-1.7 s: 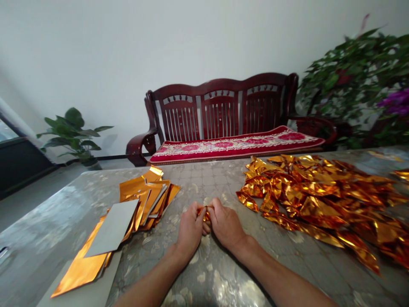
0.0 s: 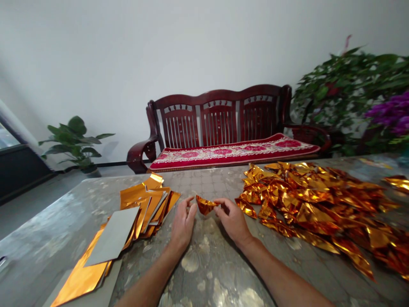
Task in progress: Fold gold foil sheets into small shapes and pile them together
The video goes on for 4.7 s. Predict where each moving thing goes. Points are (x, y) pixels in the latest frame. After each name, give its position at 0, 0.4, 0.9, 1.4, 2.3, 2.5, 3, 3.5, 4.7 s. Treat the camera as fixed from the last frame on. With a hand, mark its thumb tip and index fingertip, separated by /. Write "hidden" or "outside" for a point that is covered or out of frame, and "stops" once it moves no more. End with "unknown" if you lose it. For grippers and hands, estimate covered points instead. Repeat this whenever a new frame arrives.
folded gold foil piece: (205, 206) (205, 209) (203, 210) (205, 211) (204, 220) (204, 220) (208, 208) (209, 207) (205, 213)
right hand: (216, 207)/(213, 203) (211, 211)/(207, 205) (210, 209)/(206, 209) (211, 211)/(208, 213) (210, 214)/(207, 216) (209, 213)/(205, 215) (216, 202)/(213, 206) (215, 202)/(213, 206) (210, 213)/(205, 213)

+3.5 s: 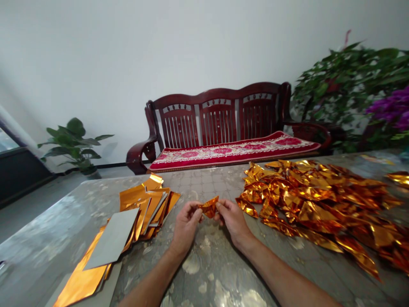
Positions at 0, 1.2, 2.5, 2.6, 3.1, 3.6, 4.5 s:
left hand: (201, 209)/(202, 207) (203, 212)/(206, 212) (204, 216)/(206, 218) (204, 217)/(207, 218) (203, 218)/(206, 213) (200, 214)/(201, 214) (202, 211)/(206, 208)
right hand: (215, 202)/(213, 206) (211, 213)/(205, 213) (211, 212)/(207, 216) (211, 212)/(208, 216) (211, 211)/(208, 215) (220, 202)/(216, 197) (214, 210)/(208, 209)

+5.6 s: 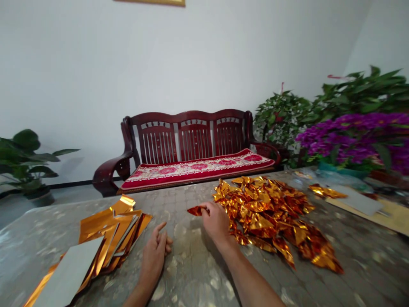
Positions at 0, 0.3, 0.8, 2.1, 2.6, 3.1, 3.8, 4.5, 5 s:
folded gold foil piece: (196, 211) (222, 201) hidden hidden hidden hidden hidden hidden hidden
gray-backed flat foil sheet: (70, 273) (70, 273) (70, 273) (57, 276) (96, 258) (134, 240) (170, 238) (148, 229) (148, 229)
folded gold foil piece: hidden hidden hidden hidden hidden hidden (247, 193) (219, 195) (181, 218)
left hand: (167, 231)/(166, 223) (168, 232)/(170, 226) (170, 233)/(173, 230) (75, 282)/(68, 274) unknown
right hand: (205, 209)/(199, 208) (227, 202)/(222, 198) (214, 203)/(207, 199) (182, 243)/(174, 246) (182, 245)/(174, 246) (183, 245)/(183, 219) (247, 196)/(243, 187) (226, 196)/(224, 195) (193, 217)/(189, 217)

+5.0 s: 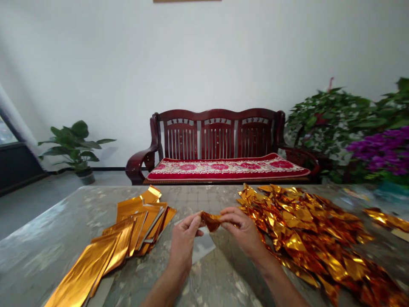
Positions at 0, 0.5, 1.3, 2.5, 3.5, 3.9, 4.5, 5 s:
folded gold foil piece: (211, 221) (210, 222) (214, 232) (214, 235) (208, 216) (204, 217) stops
left hand: (202, 215)/(204, 213) (203, 218)/(206, 218) (210, 229)/(211, 232) (208, 226)/(209, 232) (207, 218)/(205, 214) (211, 221)/(207, 217) (213, 226)/(204, 218) (212, 226)/(203, 221)
right hand: (223, 222)/(218, 221) (219, 225)/(212, 226) (215, 226)/(214, 231) (231, 222)/(220, 221) (223, 221)/(214, 223) (218, 227)/(211, 231) stops

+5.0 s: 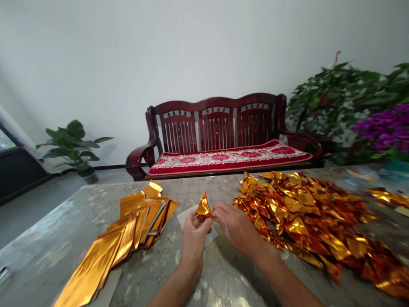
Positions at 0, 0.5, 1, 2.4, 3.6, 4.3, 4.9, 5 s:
gray-backed flat foil sheet: (194, 226) (194, 226) (194, 226) (194, 226) (184, 220) (188, 225) stops
folded gold foil piece: (204, 207) (204, 208) (202, 208) (203, 210) (224, 213) stops
folded gold foil piece: hidden hidden hidden hidden hidden (308, 258) (291, 251) (290, 252)
left hand: (213, 216)/(204, 212) (213, 217)/(203, 213) (208, 215)/(201, 212) (212, 217)/(207, 211) (200, 232)/(208, 227) (213, 240)/(220, 246) (214, 241)/(221, 249) (216, 241)/(222, 248)
right hand: (218, 217)/(214, 222) (218, 219)/(214, 223) (214, 219)/(212, 211) (220, 222)/(210, 218) (280, 197)/(269, 193) (343, 259)/(323, 254) (306, 259)/(296, 250) (309, 258)/(295, 248)

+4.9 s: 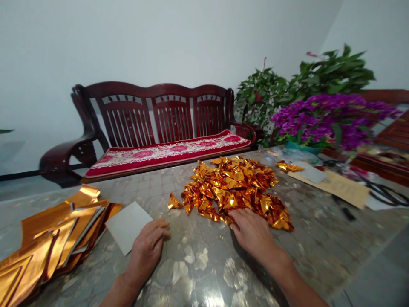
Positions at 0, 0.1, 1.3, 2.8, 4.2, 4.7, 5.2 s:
folded gold foil piece: (228, 220) (226, 221) (172, 236) (175, 227) (178, 247) (177, 233) (171, 224)
left hand: (161, 233)/(168, 238) (162, 233)/(169, 237) (171, 223)/(178, 224) (172, 225)/(177, 225) (174, 236)/(177, 240) (171, 221)/(171, 226) (163, 213)/(167, 215)
right hand: (236, 223)/(230, 218) (237, 222)/(229, 217) (177, 229)/(179, 228) (179, 223)/(175, 226) (187, 227)/(183, 239) (196, 218)/(182, 216) (185, 228)/(183, 229)

